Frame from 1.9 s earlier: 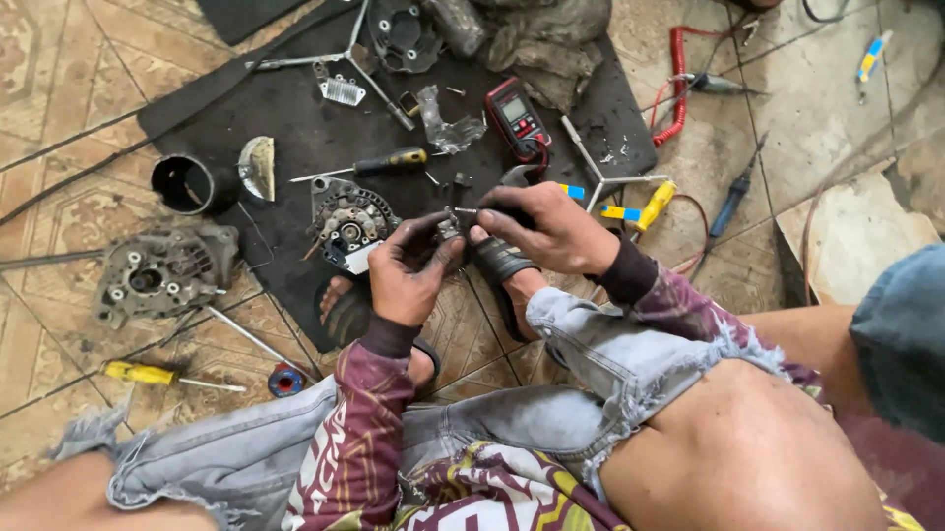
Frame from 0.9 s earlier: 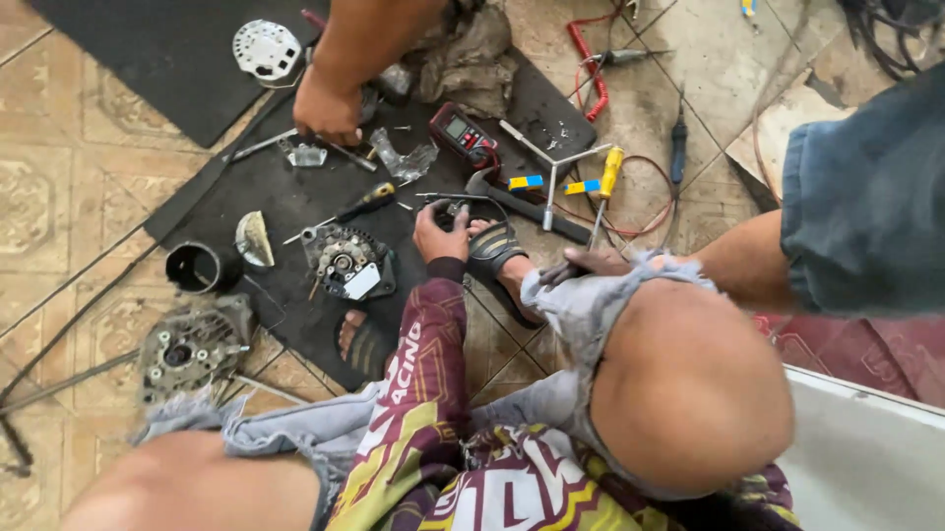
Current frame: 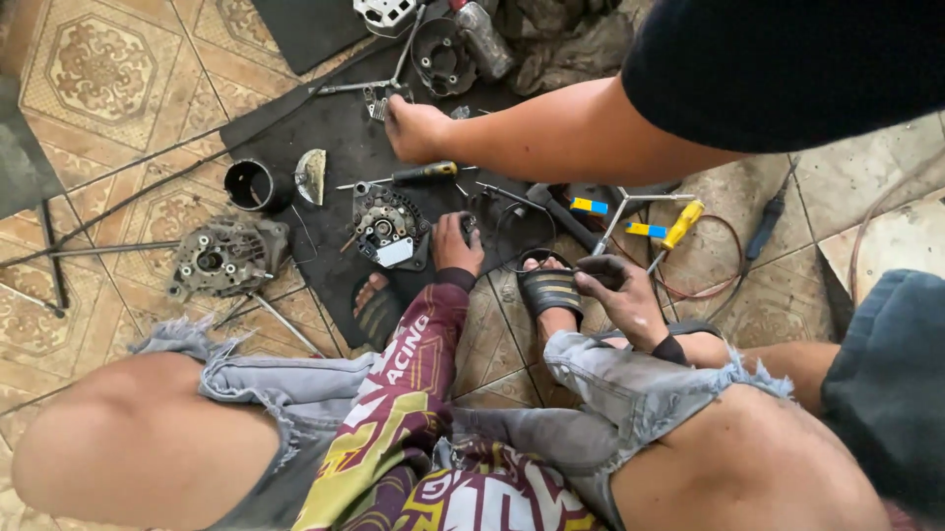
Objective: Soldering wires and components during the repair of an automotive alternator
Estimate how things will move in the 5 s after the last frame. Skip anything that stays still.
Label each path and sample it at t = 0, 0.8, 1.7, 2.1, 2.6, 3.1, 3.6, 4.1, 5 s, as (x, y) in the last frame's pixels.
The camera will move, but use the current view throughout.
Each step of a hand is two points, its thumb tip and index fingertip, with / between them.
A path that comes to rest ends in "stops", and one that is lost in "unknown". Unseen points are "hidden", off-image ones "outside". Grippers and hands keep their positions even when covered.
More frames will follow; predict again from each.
soldering iron with blue handle: (774, 209) (774, 209) (825, 197) (800, 203) (758, 179) (656, 196) (607, 214) (634, 200) (647, 193)
small black brush holder: (468, 227) (491, 222) (627, 189) (642, 196) (541, 201) (508, 223) (494, 179) hidden hidden
alternator half with white regulator: (387, 226) (387, 226) (387, 226) (387, 226) (387, 226) (387, 226) (387, 226) (419, 186) (368, 197)
left hand: (477, 234)/(467, 217) (497, 236)/(497, 214) (641, 202)/(640, 182) (651, 206)/(657, 185) (552, 202)/(546, 189) (515, 225)/(507, 208) (501, 179)/(497, 163) (434, 202)/(408, 132) (383, 239)/(371, 160)
right hand: (574, 278)/(579, 261) (631, 271)/(635, 269) (800, 232)/(808, 234) (779, 221)/(799, 226) (757, 199)/(755, 204) (676, 205)/(667, 215) (623, 221)/(620, 233) (657, 214)/(647, 209) (671, 210)/(658, 202)

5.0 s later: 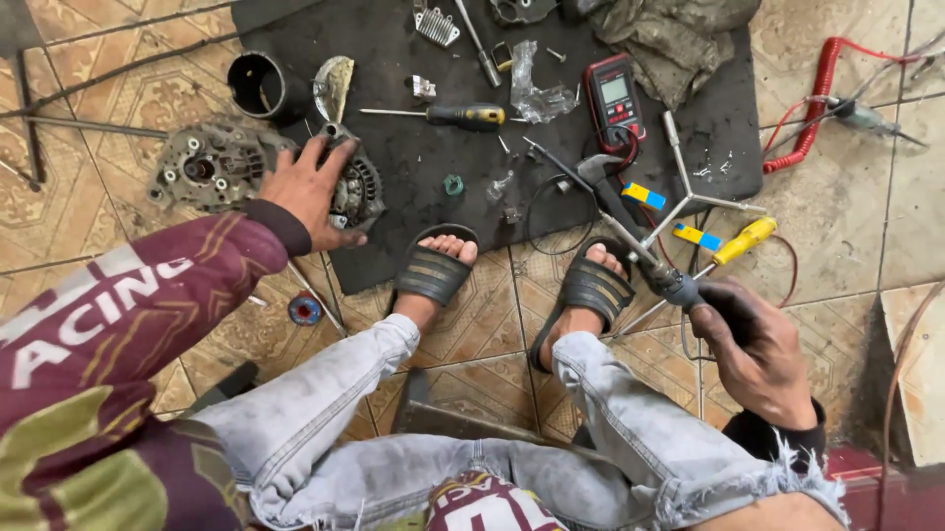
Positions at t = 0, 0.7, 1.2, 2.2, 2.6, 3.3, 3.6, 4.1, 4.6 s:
soldering iron with blue handle: (672, 285) (829, 347) (751, 293) (722, 285) (694, 282) (667, 247) (612, 249) (634, 263) (662, 261)
small black brush holder: hidden hidden (512, 283) (482, 249) (478, 259) (430, 307) (408, 309) (368, 314) (346, 325)
alternator half with white regulator: (344, 181) (356, 199) stops
blue and red solder spool: (304, 310) (304, 310) (304, 310) (304, 310) (304, 310) (304, 310) (304, 310) (379, 324) (382, 350)
left hand: (352, 239)/(350, 140) (509, 338)/(510, 298) (537, 318)/(540, 284) (508, 270)/(497, 250) (500, 272)/(490, 256) (451, 312)/(455, 304) (392, 316)/(372, 307) (400, 314)/(379, 304) (386, 355)/(350, 275)
right hand: (694, 315)/(682, 294) (848, 390)/(851, 359) (768, 329)/(762, 308) (742, 313)/(722, 304) (719, 304)/(701, 297) (695, 270)/(688, 253) (636, 269)/(633, 258) (656, 283)/(650, 278) (684, 277)/(675, 268)

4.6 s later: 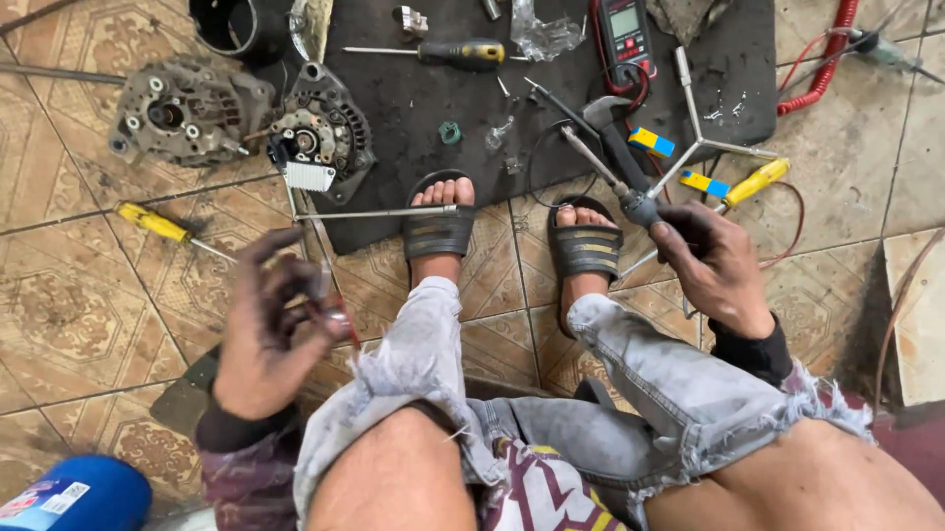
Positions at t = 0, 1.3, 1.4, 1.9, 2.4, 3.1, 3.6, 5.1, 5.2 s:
soldering iron with blue handle: (638, 208) (651, 219) (644, 219) (589, 217) (572, 215) stops
small black brush holder: (291, 288) (433, 223) (440, 220) (467, 189) (484, 189) stops
blue and red solder spool: (322, 313) (428, 265) (445, 259) stops
left hand: (339, 319)/(294, 231) (433, 298)/(438, 247) (452, 251)/(446, 199) (477, 189)/(478, 187) (490, 199)/(486, 190) stops
right hand: (660, 225)/(651, 216) (668, 236)/(665, 234) (661, 237)/(656, 235) (605, 232)/(604, 224) (583, 230)/(590, 221) (587, 229)/(591, 216) (588, 229)/(591, 215) (590, 228)/(592, 208) (589, 228)/(593, 207)

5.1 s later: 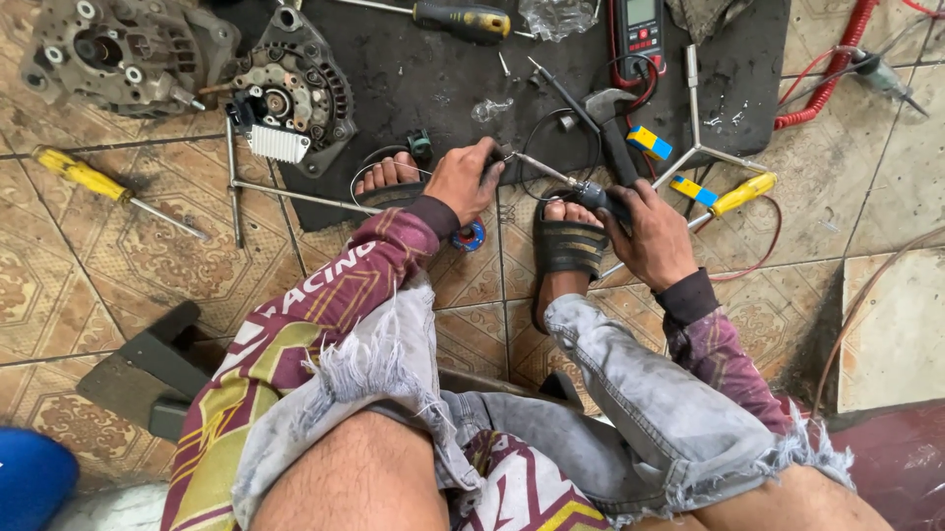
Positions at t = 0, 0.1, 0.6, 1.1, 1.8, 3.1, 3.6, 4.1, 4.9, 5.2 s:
soldering iron with blue handle: (589, 193) (588, 193) (588, 194) (588, 195) (590, 194) (655, 228) (665, 242) (670, 239) (678, 238) (644, 217)
small black brush holder: (495, 158) (494, 159) (492, 158) (493, 160) (490, 155) (515, 153) (524, 171) (514, 169) (515, 172) (504, 149)
left hand: (498, 168)/(493, 159) (496, 167)/(494, 160) (496, 166)/(495, 158) (498, 167)/(493, 158) (498, 163)/(494, 151) (529, 178)/(534, 140) (526, 200)/(550, 156) (531, 197)/(552, 159) (534, 197)/(549, 156) (520, 170)/(531, 135)
right hand: (603, 214)/(608, 192) (601, 214)/(609, 192) (599, 213)/(609, 191) (599, 215)/(609, 192) (601, 216)/(612, 190) (668, 254)/(680, 223) (687, 280)/(701, 238) (694, 280)/(710, 232) (704, 276)/(720, 233) (666, 241)/(670, 215)

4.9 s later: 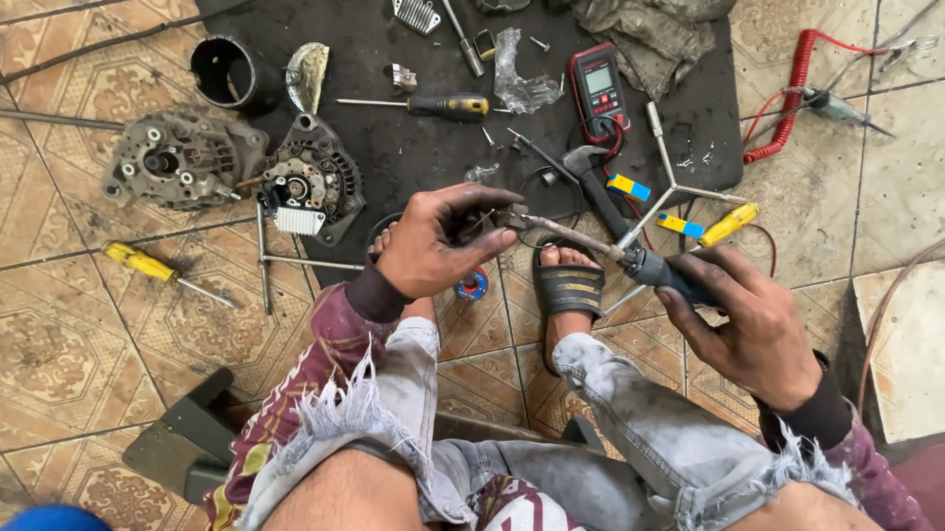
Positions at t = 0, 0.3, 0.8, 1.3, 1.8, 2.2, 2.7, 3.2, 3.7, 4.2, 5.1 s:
soldering iron with blue handle: (644, 265) (615, 250) (581, 240) (573, 241) (573, 242) (571, 245) (568, 249) (568, 247) (574, 249) (622, 269) (645, 291)
small black brush holder: (490, 220) (489, 203) (481, 210) (478, 211) (483, 211) (483, 210) (485, 211) (480, 208) (487, 208) (506, 216) (512, 234)
left hand: (508, 239)/(517, 205) (504, 219)/(511, 189) (492, 222)/(489, 182) (486, 219)/(484, 214) (488, 219)/(486, 214) (490, 216)/(486, 214) (492, 218)/(490, 214) (485, 213)/(486, 201) (499, 219)/(497, 196) (521, 229)/(525, 202) (520, 254)/(535, 222)
right hand: (672, 298)/(679, 258) (639, 269)/(638, 246) (595, 258)/(597, 239) (586, 258)/(590, 242) (586, 258)/(589, 243) (584, 261)/(588, 246) (579, 262)/(581, 253) (581, 258)/(580, 253) (589, 262)/(589, 254) (636, 291)/(634, 266) (674, 312)/(661, 292)

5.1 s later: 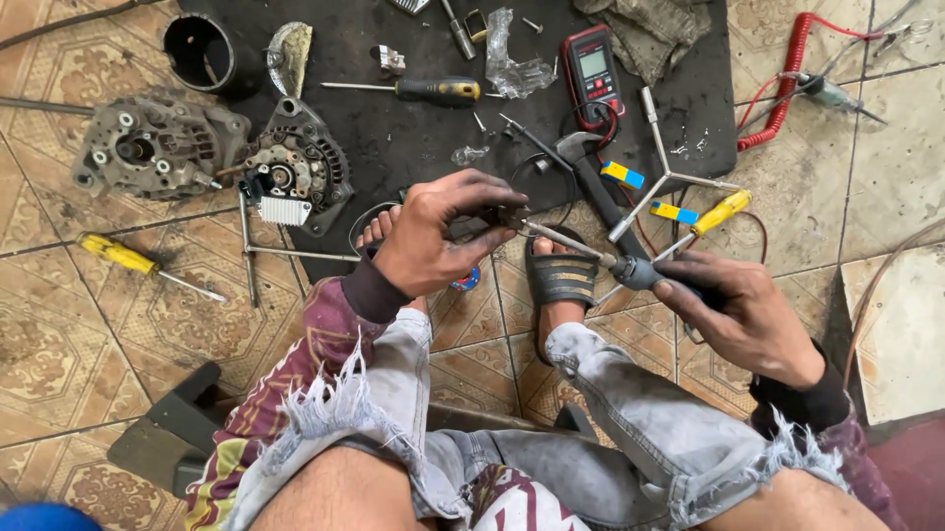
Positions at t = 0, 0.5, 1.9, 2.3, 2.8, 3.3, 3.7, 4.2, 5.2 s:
soldering iron with blue handle: (635, 273) (642, 277) (646, 259) (641, 259) (645, 262) (649, 260) (639, 260) (623, 256) (618, 248)
small black brush holder: (499, 217) (501, 221) (488, 208) (488, 208) (488, 210) (488, 212) (487, 207) (483, 201) (481, 201)
left hand: (507, 238)/(523, 204) (507, 243)/(521, 208) (505, 232)/(506, 193) (506, 233)/(508, 196) (504, 236)/(505, 201) (502, 237)/(503, 203) (505, 235)/(503, 200) (506, 223)/(501, 198) (511, 220)/(500, 183)
right hand: (665, 294)/(651, 274) (670, 299)/(660, 283) (671, 283)/(674, 251) (665, 286)/(670, 253) (668, 290)/(675, 255) (672, 290)/(682, 255) (660, 288)/(669, 258) (644, 282)/(651, 256) (635, 265)/(636, 247)

